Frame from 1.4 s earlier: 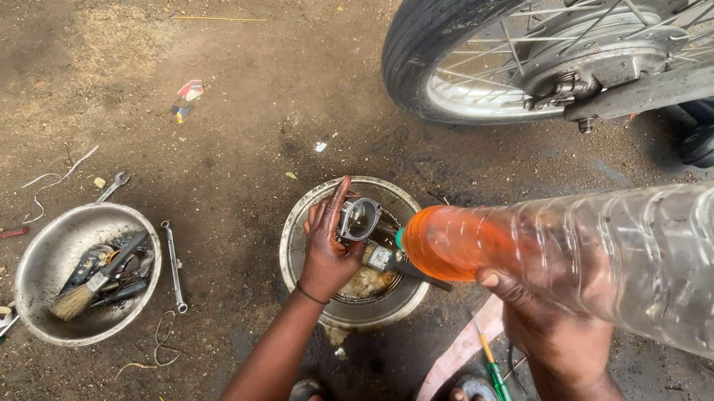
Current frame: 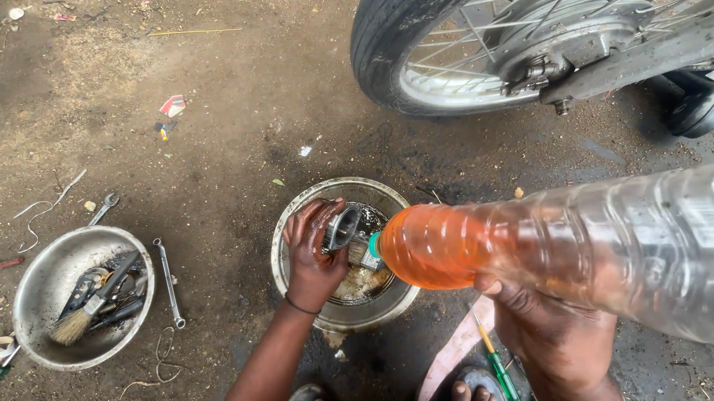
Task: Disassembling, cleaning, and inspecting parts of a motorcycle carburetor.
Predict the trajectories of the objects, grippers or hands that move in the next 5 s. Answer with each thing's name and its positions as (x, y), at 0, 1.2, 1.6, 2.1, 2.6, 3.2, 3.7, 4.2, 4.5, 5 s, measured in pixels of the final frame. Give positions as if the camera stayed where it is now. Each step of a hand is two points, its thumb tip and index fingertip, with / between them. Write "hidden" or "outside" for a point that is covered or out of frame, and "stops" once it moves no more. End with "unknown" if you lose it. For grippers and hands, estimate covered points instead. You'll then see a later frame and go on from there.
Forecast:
clear plastic bottle with green cap: (563, 245) (566, 216) (573, 221) (581, 220) (588, 233) (585, 231) (586, 234) (584, 245) (576, 258) (582, 249)
metal carburetor float bowl with drain hose: (343, 227) (344, 233) (354, 232) (343, 224) (355, 228) (348, 229) (347, 228) (345, 235) (357, 241) (339, 235)
left hand: (343, 242)/(342, 204) (364, 247)/(331, 239) (360, 253)/(333, 217) (361, 233)/(333, 207) (331, 218)/(359, 228) (329, 212)/(352, 222) (324, 218)/(353, 223) (345, 231)/(350, 215) (389, 264)/(362, 210) (368, 256)/(336, 204)
right hand: (489, 277)/(530, 219) (488, 261)/(515, 213) (493, 260)/(526, 208) (501, 259)/(542, 201) (509, 266)/(553, 209) (496, 272)/(534, 216) (498, 273)/(538, 218) (511, 285)/(556, 226) (526, 292)/(581, 215) (517, 284)/(567, 216)

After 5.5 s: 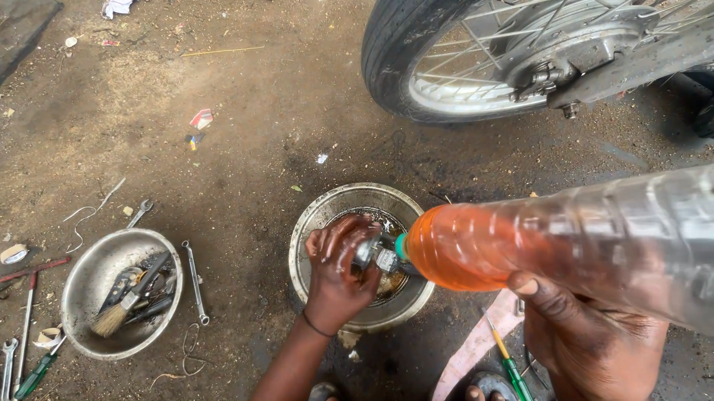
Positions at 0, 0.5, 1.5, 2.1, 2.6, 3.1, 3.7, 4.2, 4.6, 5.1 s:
clear plastic bottle with green cap: (580, 247) (584, 237) (619, 205) outside outside outside outside stops
metal carburetor float bowl with drain hose: (364, 250) (357, 240) (345, 228) (312, 235) (306, 224) (324, 242) (311, 235) (324, 233) stops
thin black rubber O-ring gasket: hidden hidden hidden (537, 277) (537, 277) (537, 277) (544, 266) (551, 323) (560, 394) outside
left hand: (367, 263)/(374, 229) (369, 256)/(362, 215) (364, 254)/(315, 194) (301, 254)/(310, 200) (288, 243)/(299, 205) (323, 270)/(324, 215) (318, 263)/(303, 212) (330, 259)/(319, 207) (334, 257)/(320, 207) (338, 260)/(320, 210)
right hand: (525, 275)/(579, 210) (534, 278)/(578, 225) (598, 225)/(581, 218) outside outside outside (538, 281)/(537, 275) (621, 315)/(610, 311) outside outside

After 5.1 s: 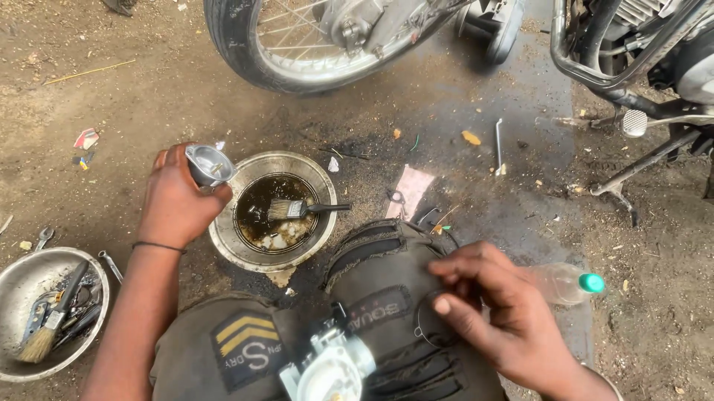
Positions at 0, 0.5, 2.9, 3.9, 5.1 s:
metal carburetor float bowl with drain hose: (209, 166) (209, 167) hidden (211, 216) (280, 198)
thin black rubber O-ring gasket: (438, 321) (438, 321) hidden hidden (267, 198)
left hand: (225, 189)/(198, 150) (226, 187)/(199, 149) (268, 256)/(256, 293) (256, 235)/(182, 172) (278, 231)/(269, 168)
right hand: (445, 309)/(438, 282) (453, 369)/(482, 291) (506, 183)/(498, 183) (474, 303)/(452, 272) (283, 172)/(272, 162)

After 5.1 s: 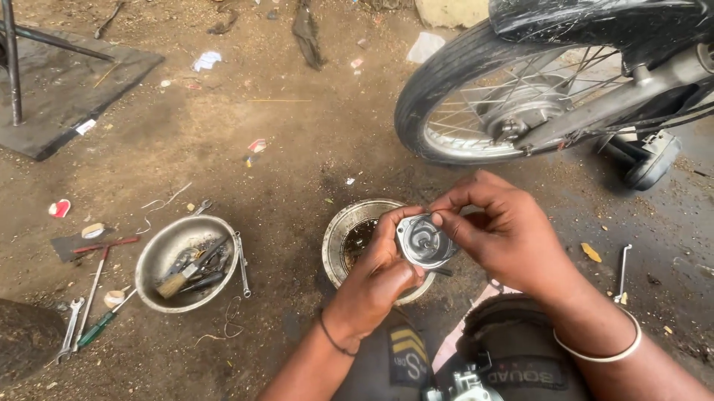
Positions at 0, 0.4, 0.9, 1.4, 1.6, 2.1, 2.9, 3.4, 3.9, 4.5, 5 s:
metal carburetor float bowl with drain hose: (425, 239) (430, 240) (423, 242) (424, 246) (425, 247) (426, 252) (422, 252) (424, 255) (423, 253) (421, 252) (422, 247)
thin black rubber O-ring gasket: (426, 237) (431, 238) (425, 241) (426, 246) (426, 247) (426, 252) (421, 252) (424, 254) (423, 252) stops
left hand: (417, 266)/(422, 213) (417, 244)/(427, 211) (415, 235)/(426, 213) (412, 235)/(428, 220) (413, 236)/(427, 221) (409, 239)/(428, 224) (424, 244)/(423, 226) (424, 247)/(423, 232) (430, 251)/(430, 230) (427, 248)/(423, 227) (424, 246)/(420, 222)
right hand: (438, 221)/(432, 210) (435, 222)/(437, 216) (432, 226)/(438, 221) (430, 231)/(434, 220) (432, 234)/(432, 217) (440, 235)/(437, 222) (446, 246)/(439, 231) (439, 250)/(438, 232) (452, 248)/(449, 231) (446, 245)/(446, 224) (449, 240)/(459, 230)

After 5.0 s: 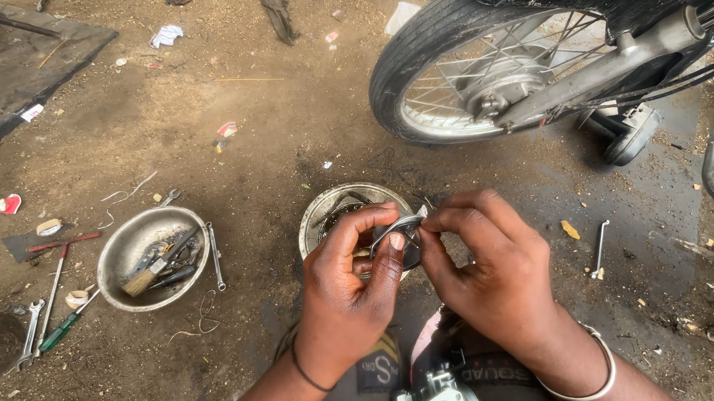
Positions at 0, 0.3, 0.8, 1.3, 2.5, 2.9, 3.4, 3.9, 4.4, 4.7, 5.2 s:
metal carburetor float bowl with drain hose: (396, 242) (394, 242) (387, 244) (378, 241) (378, 238) (378, 236) (372, 239) (368, 241) (368, 238) (373, 238) (380, 246)
thin black rubber O-ring gasket: (396, 241) (394, 241) (389, 242) (380, 242) (380, 242) (379, 239) (373, 242) (368, 245) (369, 244) (374, 240) (382, 247)
left hand: (398, 240)/(394, 215) (396, 238)/(391, 215) (401, 239)/(394, 216) (388, 240)/(391, 219) (388, 242)/(390, 219) (387, 235)/(390, 217) (375, 242)/(385, 217) (375, 243)/(381, 222) (376, 242)/(381, 223) (377, 237)/(376, 215) (384, 241)/(383, 222)
right hand: (425, 232)/(435, 222) (422, 234)/(433, 223) (419, 240)/(428, 226) (410, 244)/(421, 230) (412, 244)/(414, 225) (409, 238)/(414, 226) (405, 241)/(410, 227) (401, 243)/(407, 229) (399, 244)/(407, 230) (407, 242)/(404, 223) (405, 243)/(403, 225)

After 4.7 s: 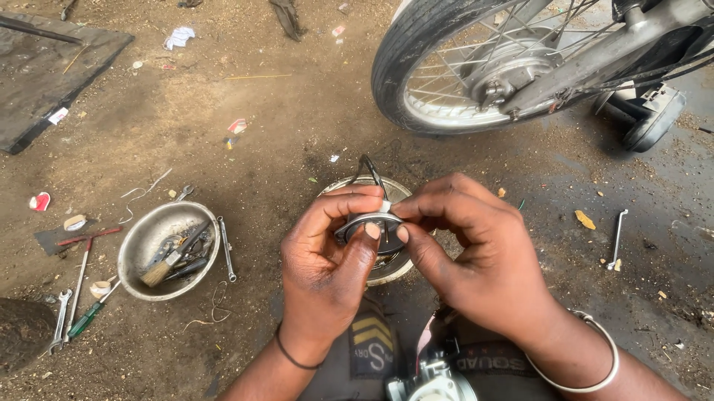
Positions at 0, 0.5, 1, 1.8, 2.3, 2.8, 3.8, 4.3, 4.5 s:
metal carburetor float bowl with drain hose: (371, 229) (380, 238) (383, 230) (378, 242) (381, 240) (387, 234) stops
thin black rubber O-ring gasket: (373, 232) (381, 239) (383, 236) (378, 244) (381, 242) (386, 238) stops
left hand: (376, 229)/(375, 207) (384, 233)/(383, 214) (372, 228)/(371, 213) (389, 237)/(387, 223) (392, 238)/(387, 221) (396, 244)/(391, 227) stops

